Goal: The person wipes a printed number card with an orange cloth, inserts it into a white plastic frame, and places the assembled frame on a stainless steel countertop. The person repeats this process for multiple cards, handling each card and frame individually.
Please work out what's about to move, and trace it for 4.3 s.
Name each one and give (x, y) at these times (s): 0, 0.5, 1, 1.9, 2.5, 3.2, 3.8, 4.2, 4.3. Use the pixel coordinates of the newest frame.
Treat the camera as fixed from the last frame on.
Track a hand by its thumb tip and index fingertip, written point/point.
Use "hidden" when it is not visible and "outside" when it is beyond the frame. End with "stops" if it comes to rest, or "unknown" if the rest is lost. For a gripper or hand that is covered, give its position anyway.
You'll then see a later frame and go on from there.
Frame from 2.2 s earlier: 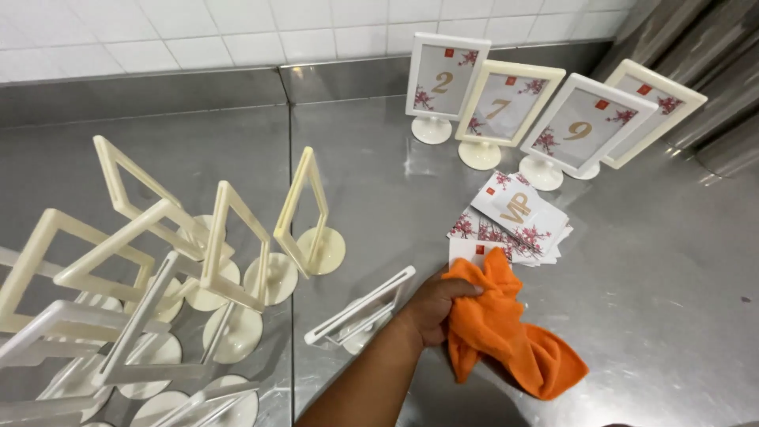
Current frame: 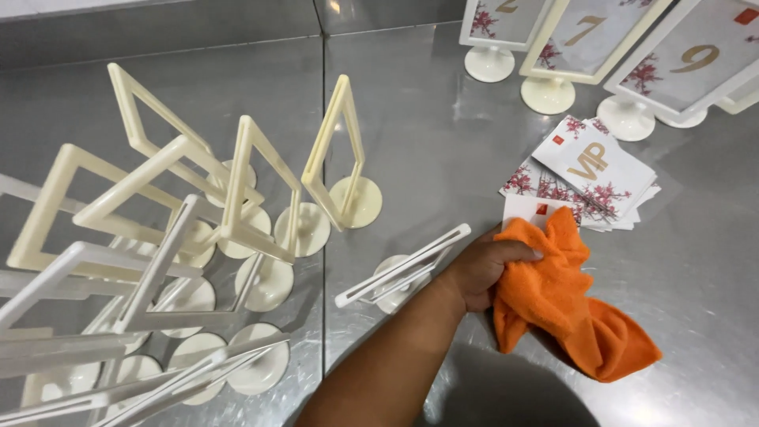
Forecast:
orange cloth: (560, 299) (554, 299) (546, 297) (506, 266) (530, 238) (508, 259) (491, 283) (518, 259) (490, 284)
number 12 card: (531, 231) (524, 231) (520, 232) (511, 240) (515, 257) (515, 246) (514, 232) (509, 253) (514, 232)
left hand: (542, 262)/(546, 243) (539, 262)/(543, 241) (527, 253)/(538, 240) (457, 198)/(533, 217) (477, 200)/(539, 208) (465, 198)/(529, 218) (455, 196)/(521, 233) (463, 199)/(546, 211) (453, 196)/(535, 230)

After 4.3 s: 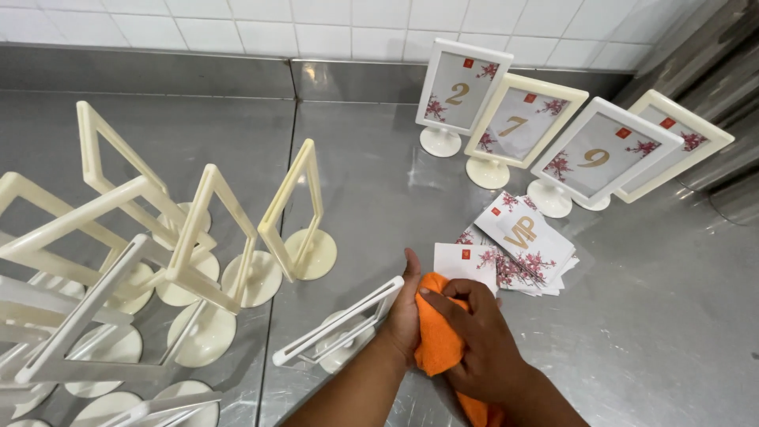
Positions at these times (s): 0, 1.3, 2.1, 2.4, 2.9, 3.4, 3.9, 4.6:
orange cloth: (441, 334) (484, 316) (470, 344) (480, 348) (520, 326) (479, 306) (485, 307) (448, 322)
number 12 card: (463, 285) (458, 294) (438, 312) (447, 296) (462, 296) (456, 303) (460, 308) (452, 291)
left hand: (409, 248)/(481, 284) (425, 255)/(480, 255) (456, 280)/(454, 260) (466, 297)/(458, 291) (441, 293)/(472, 279) (437, 260)/(479, 270) (438, 261)/(480, 264) (426, 252)/(463, 245)
right hand: (426, 342)/(433, 288) (502, 308)/(482, 261) (446, 330)/(461, 265) (463, 302)/(477, 258) (521, 277)/(527, 249) (480, 293)/(473, 255) (486, 289)/(485, 248) (448, 324)/(433, 301)

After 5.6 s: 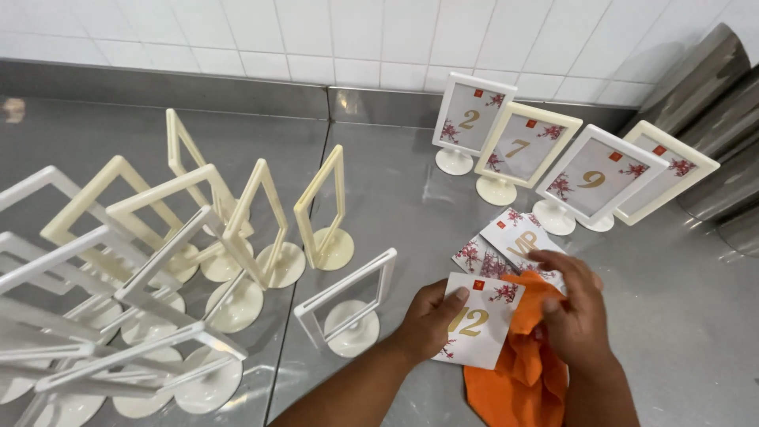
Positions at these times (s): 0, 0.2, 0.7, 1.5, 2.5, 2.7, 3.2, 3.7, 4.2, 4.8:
orange cloth: (519, 362) (501, 352) stops
number 12 card: (476, 320) (474, 341) (529, 281) (560, 378) (437, 213) (440, 209) (451, 210) (424, 227) (387, 255) (378, 300)
white plastic frame stand: (347, 302) (347, 302) (347, 302) (379, 296) stops
left hand: (464, 292)/(481, 298) (469, 311)/(476, 318) (333, 359)/(268, 322) (373, 333)/(368, 313) (364, 339)/(366, 318) stops
right hand: (543, 297)/(533, 259) (500, 309)/(492, 294) (595, 274)/(578, 266) (605, 375)/(609, 350) (486, 206)/(502, 181) (488, 201)/(503, 174) (498, 203)/(517, 176) (470, 218)/(488, 192) (420, 251)/(437, 224) (387, 311)/(369, 267)

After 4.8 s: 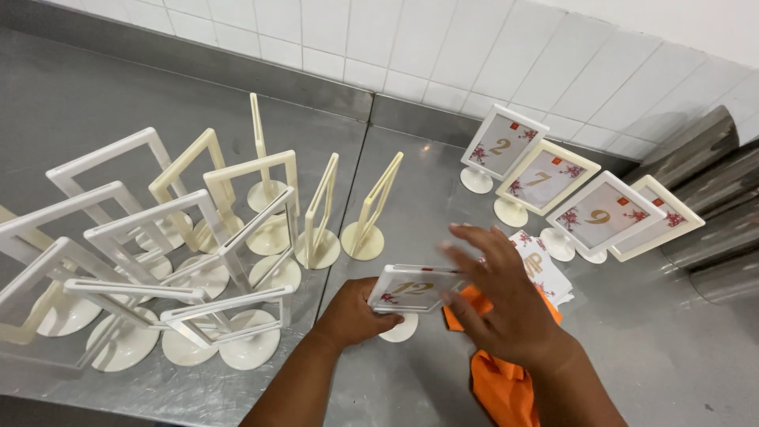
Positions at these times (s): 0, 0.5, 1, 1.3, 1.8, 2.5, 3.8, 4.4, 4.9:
orange cloth: (498, 362) (498, 362) (498, 362) (498, 362) (498, 362) (498, 362) (481, 401) (493, 417) (493, 417)
number 12 card: (415, 289) (414, 291) (409, 283) (405, 281) (402, 274) (410, 276) stops
white plastic frame stand: (415, 289) (414, 291) (408, 283) (404, 281) (400, 274) (409, 277) stops
clear plastic sheet: hidden hidden hidden (543, 268) (590, 281) (443, 410) (418, 426) outside outside
left hand: (401, 320)/(403, 301) (402, 320)/(403, 296) (402, 311)/(397, 286) (405, 312)/(395, 285) (406, 305)/(393, 281) (445, 395)/(451, 359) (419, 398)/(435, 351) (402, 379)/(459, 371) (420, 372)/(467, 372)
right hand: (445, 296)/(438, 258) (459, 302)/(479, 245) (496, 344)/(514, 305) (554, 281)/(591, 264) (624, 299)/(628, 295) (454, 421)/(447, 419) (484, 420)/(501, 393) outside/(511, 407) outside/(510, 402)

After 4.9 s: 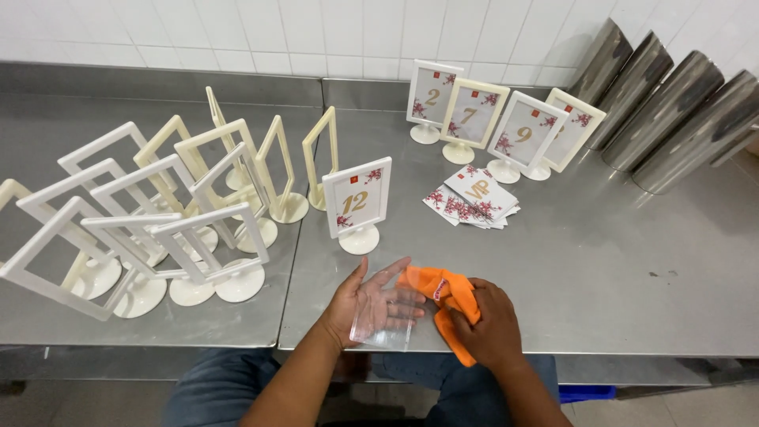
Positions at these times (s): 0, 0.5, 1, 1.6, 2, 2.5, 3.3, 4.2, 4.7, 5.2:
orange cloth: (448, 301) (451, 302) (453, 302) (452, 303) (452, 298) (499, 259) (415, 257) (405, 268) (411, 260) (403, 278)
clear plastic sheet: (385, 308) (387, 302) (383, 304) (381, 305) (388, 295) (386, 292) (400, 285) hidden hidden hidden
left hand: (365, 257)/(412, 261) (366, 257)/(412, 263) (363, 260)/(411, 264) (360, 261)/(404, 265) (368, 259)/(414, 263) (368, 247)/(412, 249) (408, 249)/(437, 258) (397, 241)/(430, 248) (395, 242)/(426, 247) (401, 246)/(429, 253)
right hand: (453, 308)/(461, 287) (457, 310)/(458, 287) (457, 306)/(460, 286) (458, 311)/(459, 291) (460, 315)/(462, 290) (510, 263)/(505, 269) (413, 268)/(417, 248) (389, 310)/(394, 267) (403, 245)/(409, 240) (393, 272)/(414, 234)

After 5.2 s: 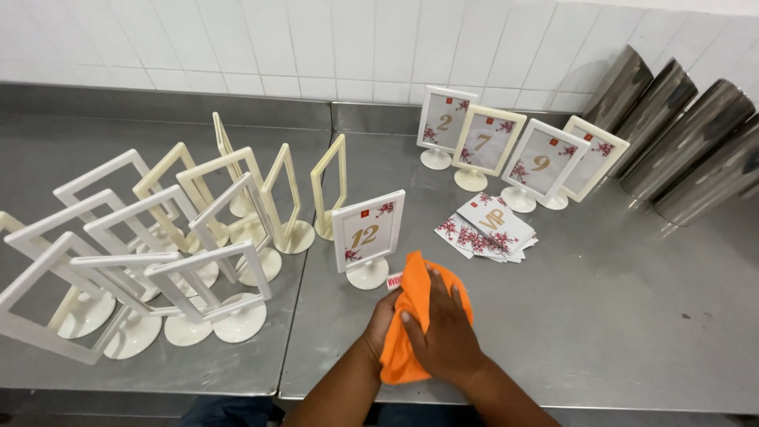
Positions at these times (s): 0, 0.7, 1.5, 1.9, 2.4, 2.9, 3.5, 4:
orange cloth: (415, 318) (418, 327) (423, 326) (425, 291) (418, 314) (406, 327) (414, 268) (497, 291)
left hand: (413, 286)/(444, 294) (409, 279)/(436, 289) (412, 280)/(443, 284) (418, 287)/(441, 294) (416, 281)/(450, 289) (399, 279)/(427, 270) (419, 284)/(456, 297) (430, 308)/(436, 285)
right hand: (405, 314)/(428, 272) (410, 337)/(433, 290) (414, 334)/(428, 291) (419, 324)/(431, 283) (412, 316)/(424, 274) (405, 348)/(419, 309) (425, 265)/(422, 278) (518, 275)/(503, 272)

